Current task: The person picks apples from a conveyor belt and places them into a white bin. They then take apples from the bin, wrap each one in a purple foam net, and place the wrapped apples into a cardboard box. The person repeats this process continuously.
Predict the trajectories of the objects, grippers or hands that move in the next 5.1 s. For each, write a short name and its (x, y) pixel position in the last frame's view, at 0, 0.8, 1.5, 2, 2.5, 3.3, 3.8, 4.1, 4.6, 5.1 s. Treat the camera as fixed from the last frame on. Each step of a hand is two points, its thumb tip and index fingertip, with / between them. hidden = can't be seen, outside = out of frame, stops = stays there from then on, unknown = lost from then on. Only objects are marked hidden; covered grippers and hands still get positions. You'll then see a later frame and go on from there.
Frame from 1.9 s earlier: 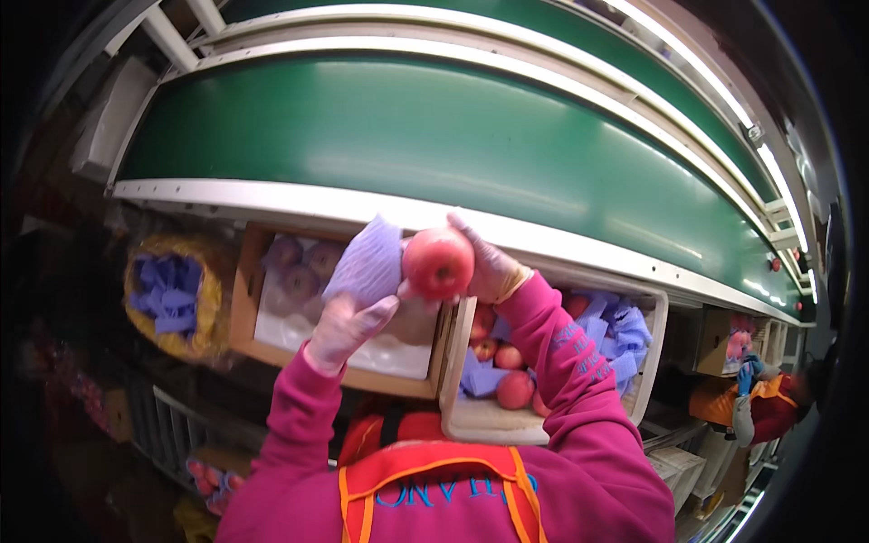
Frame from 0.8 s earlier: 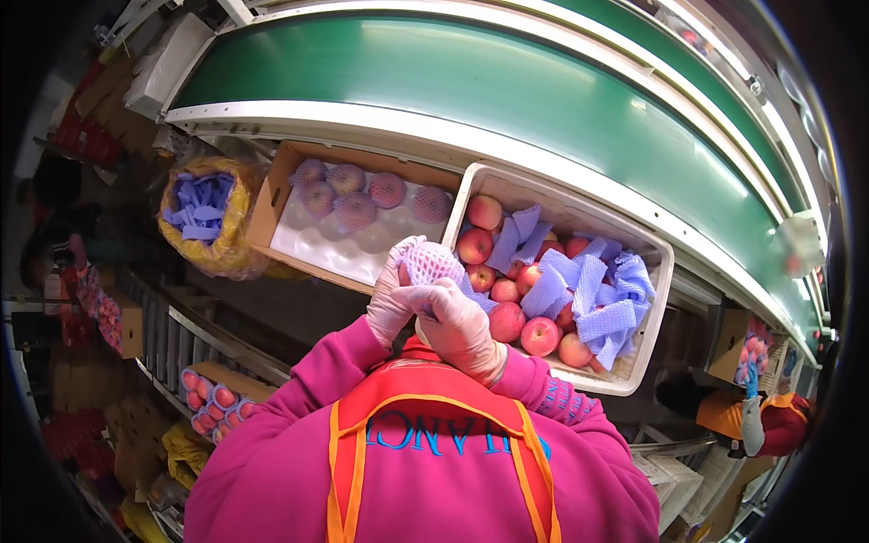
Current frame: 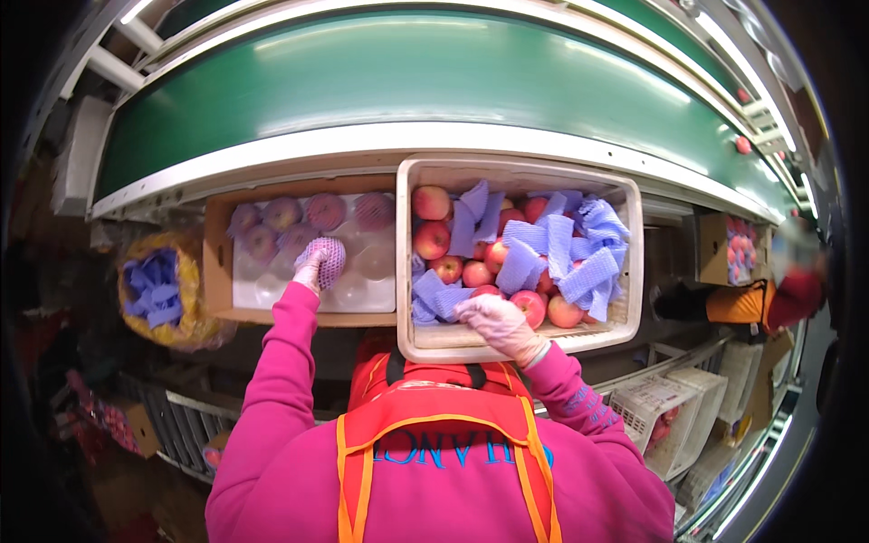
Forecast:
red apple: (324, 258) (347, 240) stops
purple foam net: (324, 258) (347, 240) stops
yellow-red apple: (430, 202) (430, 202) (430, 202) (430, 202) (430, 202) (433, 281) (416, 385) (371, 316) (353, 299) (394, 283)
purple foam net: (467, 220) (471, 220) (457, 322) (494, 322) (477, 370) (408, 276) (447, 359) (383, 310) (353, 301) (394, 283)
left hand: (323, 249)/(318, 247) (347, 256)/(329, 256) (469, 300)/(470, 282) (466, 305)/(478, 299) (466, 374)/(477, 361) (415, 293)/(423, 252) (391, 379)/(440, 343) (372, 316)/(372, 289) (348, 294)/(357, 271) (398, 279)/(382, 280)
right hand: (467, 318)/(462, 313) (477, 208)/(475, 192) (464, 292)/(460, 288) (503, 266)/(496, 271) (438, 299)/(436, 302) (423, 307)/(448, 246) (428, 360)/(401, 358) (385, 326)/(387, 311) (394, 356)/(379, 357) (408, 36)/(444, 9)

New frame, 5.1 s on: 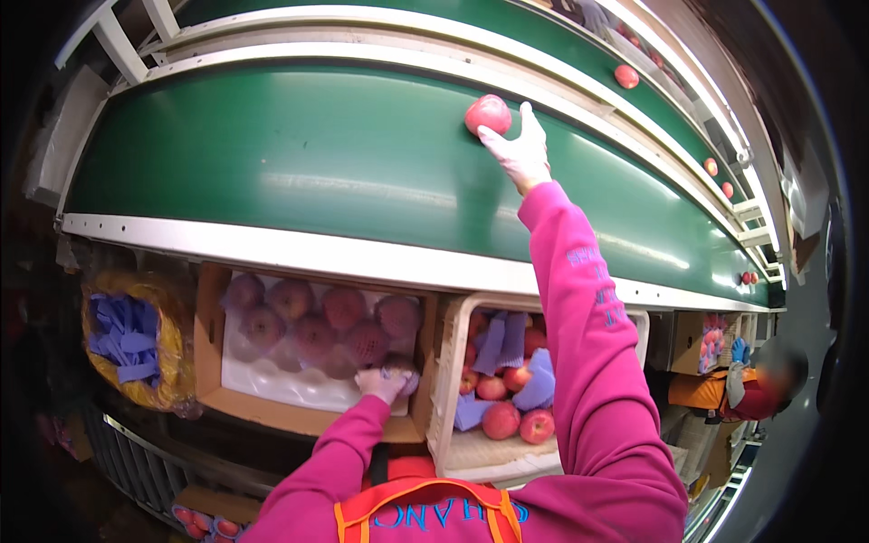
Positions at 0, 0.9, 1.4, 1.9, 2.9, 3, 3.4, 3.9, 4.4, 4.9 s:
red apple: (487, 117) (565, 407) (583, 447) (598, 506) hidden hidden hidden hidden hidden hidden
purple foam net: (490, 346) (490, 346) (490, 346) (490, 346) (539, 410) (539, 429) (492, 477) (482, 468) (500, 480) (487, 440)
left hand: (403, 374)/(384, 371) (349, 354)/(348, 340) (467, 391)/(477, 383) (481, 338)/(486, 327) (509, 424)/(522, 405) (509, 447)/(526, 427) (479, 500)/(493, 479) (483, 444)/(484, 434) (490, 478)/(493, 457) (499, 472)/(503, 432)
right hand: (482, 132)/(522, 106) (588, 425)/(553, 363) (584, 474)/(588, 410) (607, 514)/(607, 495) (576, 469)/(578, 460) (562, 442)/(565, 427) (502, 453)/(488, 437) (486, 435)/(478, 436) (482, 432)/(477, 438) (521, 422)/(535, 401)

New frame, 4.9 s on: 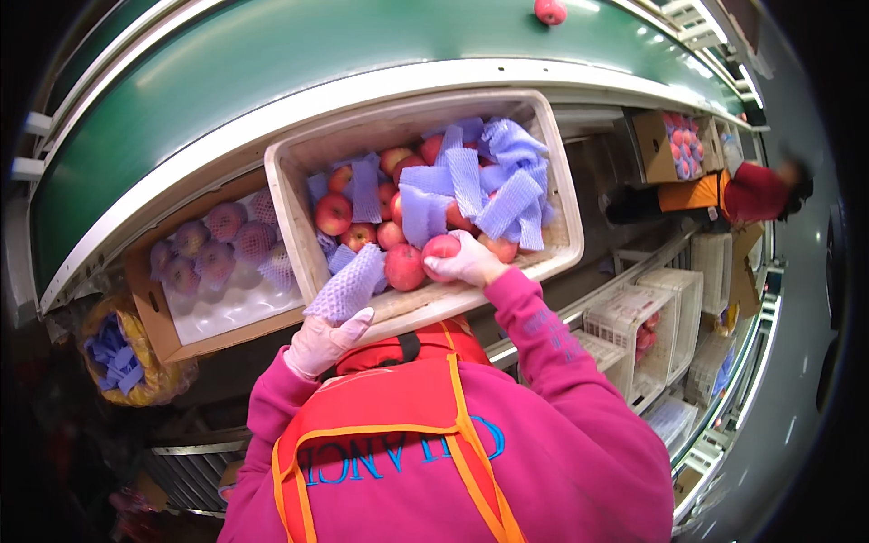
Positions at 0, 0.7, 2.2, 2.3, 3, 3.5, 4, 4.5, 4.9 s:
purple foam net: (346, 285) (367, 313) (269, 286) (269, 289) (242, 279) stops
red apple: (443, 257) (346, 354) (269, 286) (269, 289) (242, 279) stops
red apple: (550, 11) (550, 11) (274, 29) (266, 31) (423, 234) (454, 260) stops
purple foam net: hidden hidden hidden hidden (358, 186) (369, 183) (377, 306) (390, 301) (405, 258)
left hand: (373, 320)/(368, 272) (322, 368)/(363, 312) (266, 278)/(256, 284) (267, 279)/(256, 285) (203, 278)/(198, 267) (411, 185)/(394, 172) (364, 256)/(375, 247) (356, 283)/(355, 271) (371, 282)/(375, 254)
right hand: (430, 264)/(451, 238) (336, 345)/(312, 343) (256, 47)/(287, 2) (250, 45)/(283, 3) (415, 245)/(424, 215) (463, 268)/(469, 238) (387, 258)/(367, 243) (357, 272)/(371, 261) (411, 245)/(400, 225)

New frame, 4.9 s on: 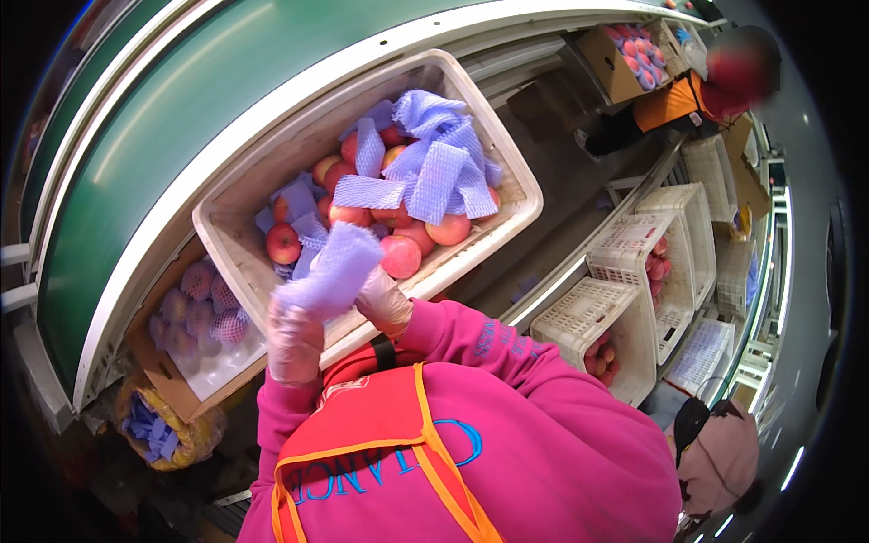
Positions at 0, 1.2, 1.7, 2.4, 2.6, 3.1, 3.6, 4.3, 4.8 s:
purple foam net: (333, 273) (267, 327) (317, 337) (212, 390) (203, 416) (210, 353) stops
red-yellow apple: hidden (281, 352) (256, 414) (196, 413) (189, 429) (207, 354) stops
purple foam net: hidden hidden (307, 240) (307, 240) (307, 240) (307, 240) (313, 198) (322, 321) (330, 345)
left hand: (300, 309)/(300, 281) (317, 321)/(333, 262) (286, 365)/(327, 329) (242, 372)/(260, 328) (229, 389)/(237, 353) (216, 339)/(220, 334) (197, 350)/(199, 359) (315, 293)/(297, 261) (313, 315)/(301, 291)
right hand: (333, 259)/(320, 242) (349, 321)/(314, 263) (341, 363)/(325, 351) (293, 387)/(273, 388) (313, 435)/(311, 429) (323, 352)/(316, 350) (306, 231)/(307, 209) (314, 297)/(303, 279) (315, 315)/(322, 319)

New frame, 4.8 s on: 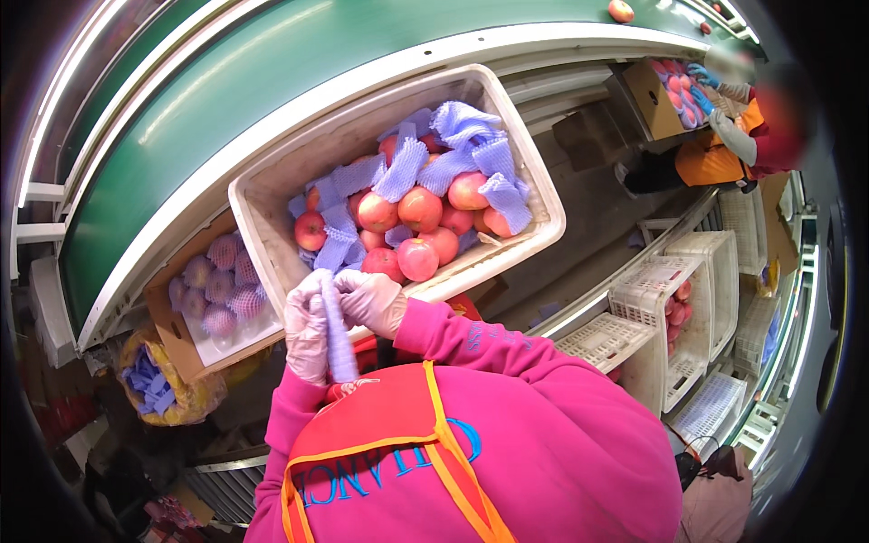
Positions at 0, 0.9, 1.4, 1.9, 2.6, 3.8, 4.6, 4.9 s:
purple foam net: (335, 330) (350, 347) (254, 349) (255, 359) (256, 360) (291, 303) (215, 353) (213, 347)
red-yellow apple: (621, 11) (621, 11) (621, 11) (621, 11) (621, 11) (335, 323) (251, 340) (210, 348)
red apple: (383, 266) (383, 266) (351, 267) (327, 278) stops
left hand: (324, 297)/(317, 274) (320, 355)/(345, 335) (236, 363)/(241, 334) (239, 377)/(242, 352) (243, 376)/(248, 355) (223, 370)/(266, 316) (194, 374)/(216, 337) (189, 351)/(199, 334)
right hand: (326, 298)/(332, 304) (342, 320)/(334, 320) (338, 274)/(363, 246) (375, 246)/(380, 241) (373, 241)/(374, 242) (252, 291)/(241, 335) (224, 399)/(216, 394) (231, 414)/(229, 406)

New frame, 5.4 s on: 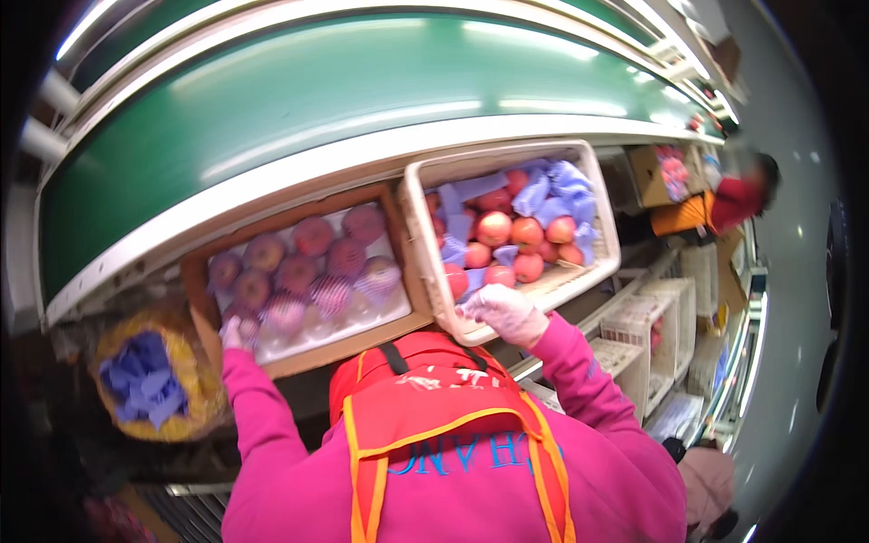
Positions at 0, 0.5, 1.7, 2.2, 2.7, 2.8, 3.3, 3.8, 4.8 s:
purple foam net: (479, 186) (468, 190) (507, 313) (547, 309) (490, 325) (491, 324) (473, 312) (500, 301) (473, 317)
red-yellow apple: (570, 254) (570, 254) (570, 254) (570, 254) (552, 248) (546, 250) (585, 263) (539, 362) (516, 377)
left hand: (234, 314)/(235, 315) (228, 329)/(215, 345) (496, 273)/(494, 277) (548, 310)/(540, 291) (494, 338)/(484, 319) (493, 340)/(483, 320) (483, 331)/(468, 303) (514, 376)/(491, 304) (502, 380)/(487, 323)
right hand: (470, 314)/(468, 313) (475, 189)/(472, 174) (509, 269)/(507, 274) (514, 275)/(504, 282) (548, 260)/(556, 238) (542, 258)/(549, 239) (593, 265)/(558, 248) (502, 260)/(466, 270) (484, 241)/(432, 266)

